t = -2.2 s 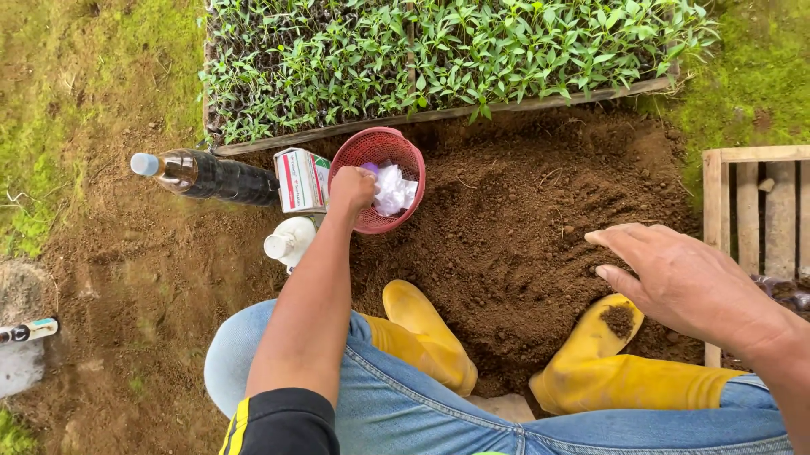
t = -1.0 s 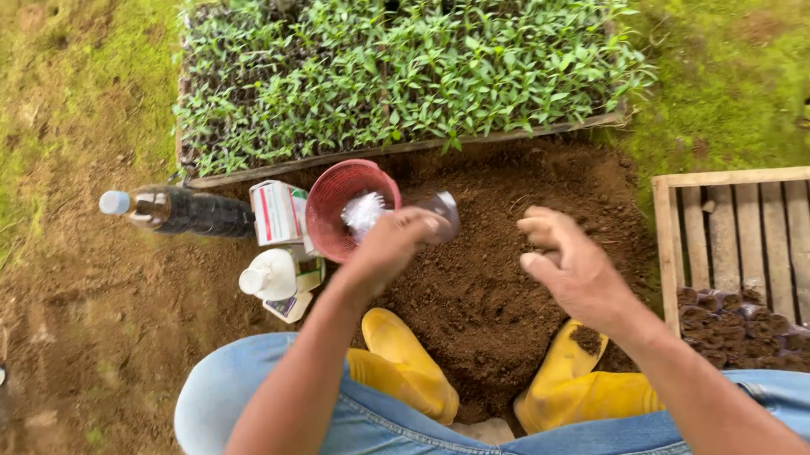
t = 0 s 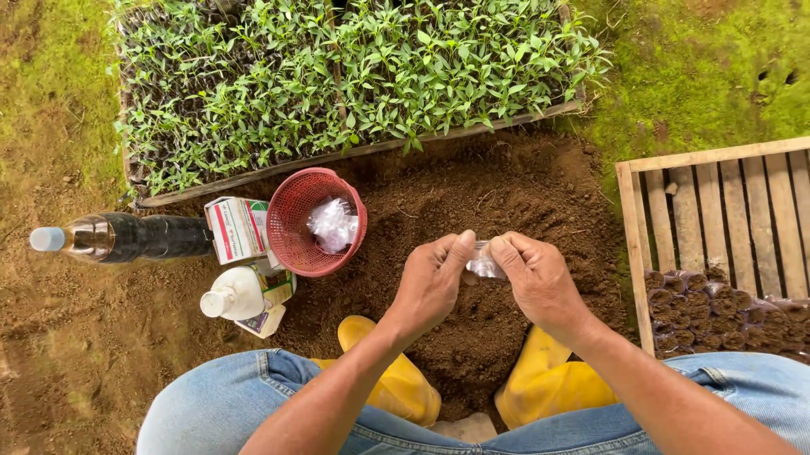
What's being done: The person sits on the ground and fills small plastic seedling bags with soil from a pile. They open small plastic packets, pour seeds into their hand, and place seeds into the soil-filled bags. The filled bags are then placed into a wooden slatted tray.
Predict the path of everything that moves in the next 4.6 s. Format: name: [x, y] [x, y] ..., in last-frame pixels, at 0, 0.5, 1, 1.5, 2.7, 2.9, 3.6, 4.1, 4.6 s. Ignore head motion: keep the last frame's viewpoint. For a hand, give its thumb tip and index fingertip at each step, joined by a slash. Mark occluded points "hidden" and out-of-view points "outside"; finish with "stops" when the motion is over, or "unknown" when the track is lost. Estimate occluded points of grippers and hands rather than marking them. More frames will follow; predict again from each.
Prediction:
small clear plastic seedling bag: [483, 260] [485, 259] [468, 252] [482, 240] [480, 248] [479, 251] [484, 246] [481, 247] [474, 253]
left hand: [470, 234]/[481, 268] [474, 238]/[473, 258] [455, 231]/[461, 255] [468, 242]/[472, 240] [472, 245]/[476, 254] [464, 240]/[470, 254] [452, 223]/[473, 244] [456, 234]/[470, 240] [467, 243]/[465, 248]
right hand: [493, 240]/[486, 273] [492, 241]/[483, 271] [487, 247]/[478, 251] [497, 238]/[482, 241] [491, 244]/[480, 252] [497, 245]/[485, 253] [500, 241]/[494, 249] [498, 239]/[491, 250] [489, 246]/[483, 253]

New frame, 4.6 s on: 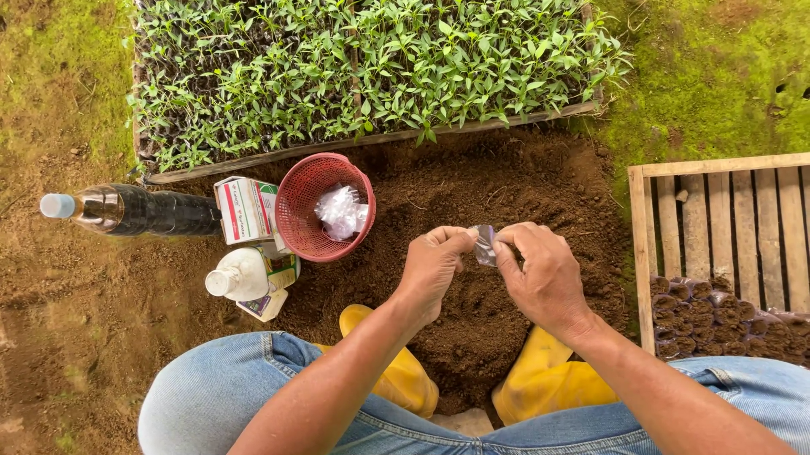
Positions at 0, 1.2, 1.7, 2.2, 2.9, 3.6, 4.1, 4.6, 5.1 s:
small clear plastic seedling bag: [485, 245] [482, 218] [445, 209] [453, 254] [475, 264] [441, 224] [447, 236] [478, 258] [468, 251]
left hand: [478, 235]/[476, 240] [475, 207]/[476, 213] [463, 251]/[452, 216] [448, 284]/[450, 262] [463, 292]/[476, 273] [453, 262]/[447, 227] [440, 275]/[444, 246] [463, 294]/[474, 271] [454, 284]/[459, 265]
right hand: [500, 238]/[493, 246] [517, 236]/[509, 233] [499, 361]/[473, 327] [499, 251]/[499, 273] [526, 213]/[493, 218] [496, 346]/[474, 328] [480, 265]/[477, 286] [530, 208]/[507, 229] [499, 237]/[486, 223]

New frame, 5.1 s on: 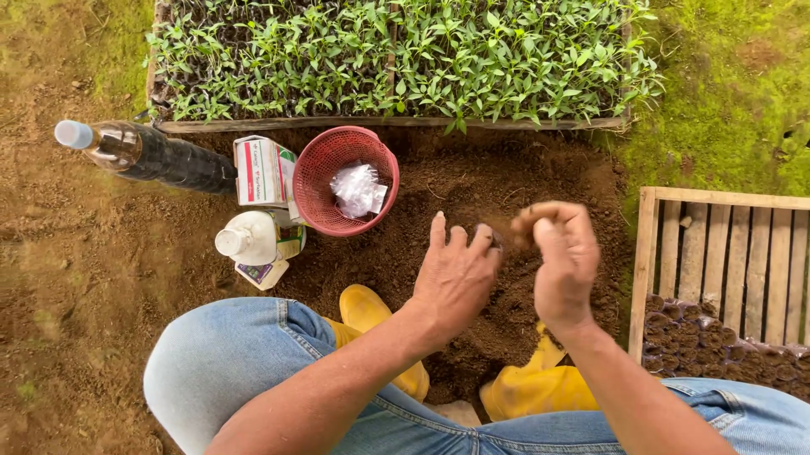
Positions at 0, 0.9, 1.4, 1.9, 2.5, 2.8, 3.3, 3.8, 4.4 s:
small clear plastic seedling bag: [494, 241] [472, 219] [503, 248] [491, 238] [476, 225] [468, 219] [474, 216] [480, 228] [493, 240]
left hand: [476, 272]/[482, 253] [472, 256]/[468, 231] [491, 278]/[498, 253] [479, 265]/[486, 241] [467, 276]/[467, 258] [465, 249]/[460, 233] [468, 245]/[468, 232] [461, 256]/[469, 245] [472, 263]/[478, 252]
right hand: [533, 229]/[522, 215] [477, 328]/[470, 330] [568, 209]/[545, 222] [523, 249]/[493, 214] [508, 269]/[469, 222] [503, 271]/[493, 257] [465, 346]/[454, 338] [534, 216]/[518, 224] [530, 238]/[502, 211]

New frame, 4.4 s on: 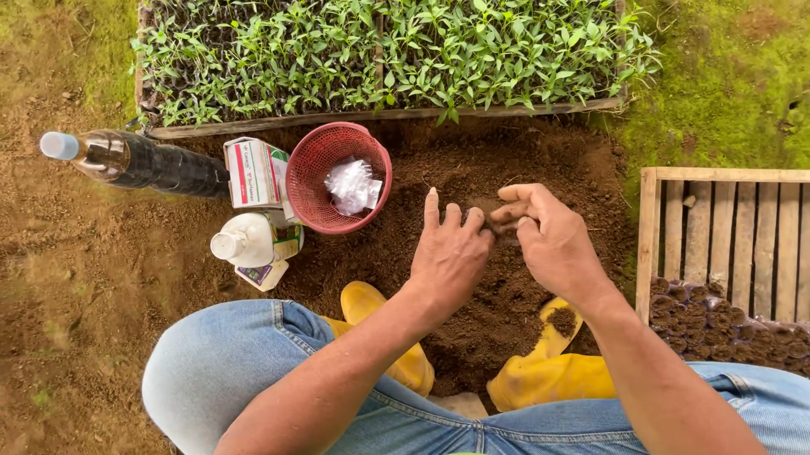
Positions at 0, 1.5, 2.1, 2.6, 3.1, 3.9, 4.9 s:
small clear plastic seedling bag: [490, 229] [512, 214] [484, 221] [468, 212] [469, 212] [471, 213] [443, 185]
left hand: [470, 254]/[475, 243] [480, 203]/[483, 191] [463, 190]/[493, 212] [444, 186]/[479, 216] [452, 169]/[486, 206] [456, 171]/[488, 211] [418, 151]/[460, 179]
right hand: [526, 225]/[497, 199] [495, 225]/[484, 200] [471, 236]/[477, 199] [479, 233]/[482, 218] [481, 232]/[480, 228] [509, 216]/[471, 215] [487, 347]/[476, 336]

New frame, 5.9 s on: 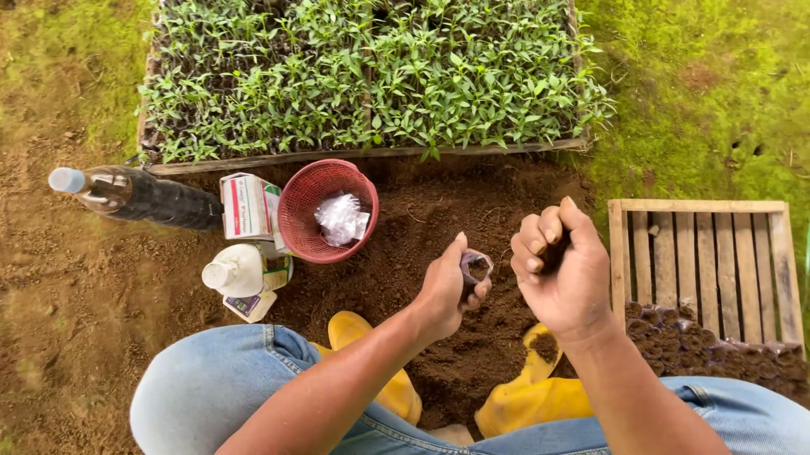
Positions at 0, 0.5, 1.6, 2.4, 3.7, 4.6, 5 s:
small clear plastic seedling bag: [475, 269] [485, 280] [465, 249] [470, 251] [470, 251] [469, 251] [464, 254]
left hand: [458, 236]/[487, 264] [476, 244]/[500, 276] [459, 214]/[478, 243] [459, 216]/[478, 244] [462, 213]/[482, 243] [458, 215]/[480, 246] [454, 218]/[479, 248]
right hand: [563, 199]/[554, 238] [551, 223]/[538, 265] [494, 293]/[476, 251] [493, 280]/[491, 234] [497, 272]/[495, 230] [499, 272]/[474, 245] [498, 272]/[477, 238]

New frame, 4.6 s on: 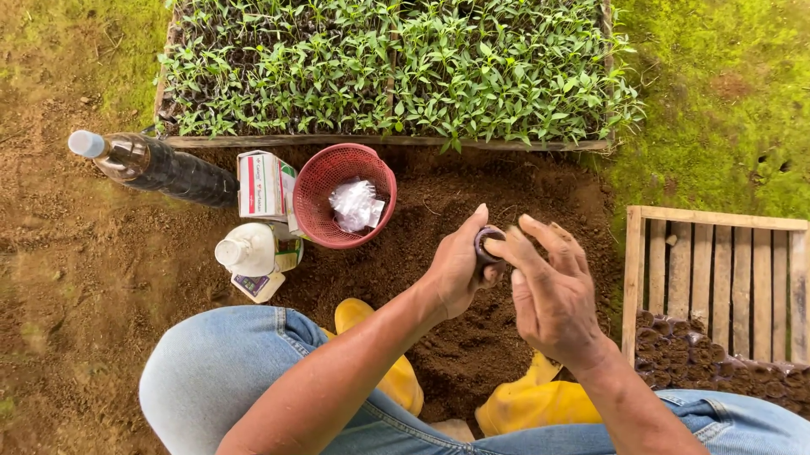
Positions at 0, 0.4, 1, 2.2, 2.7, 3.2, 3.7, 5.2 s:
small clear plastic seedling bag: [489, 246] [482, 249] [460, 225] [504, 282] [495, 259] [483, 243] [475, 240] [480, 247]
left hand: [481, 209]/[500, 242] [475, 211]/[498, 244] [447, 186]/[472, 218] [501, 243]/[515, 278] [494, 223]/[508, 251] [478, 206]/[498, 232] [472, 203]/[494, 228] [476, 203]/[497, 238]
right hand: [522, 269]/[499, 239] [520, 270]/[503, 232] [495, 307]/[503, 288] [588, 224]/[567, 266] [559, 235]/[543, 211] [505, 257]/[508, 257] [504, 279]/[497, 230] [508, 275]/[493, 242]

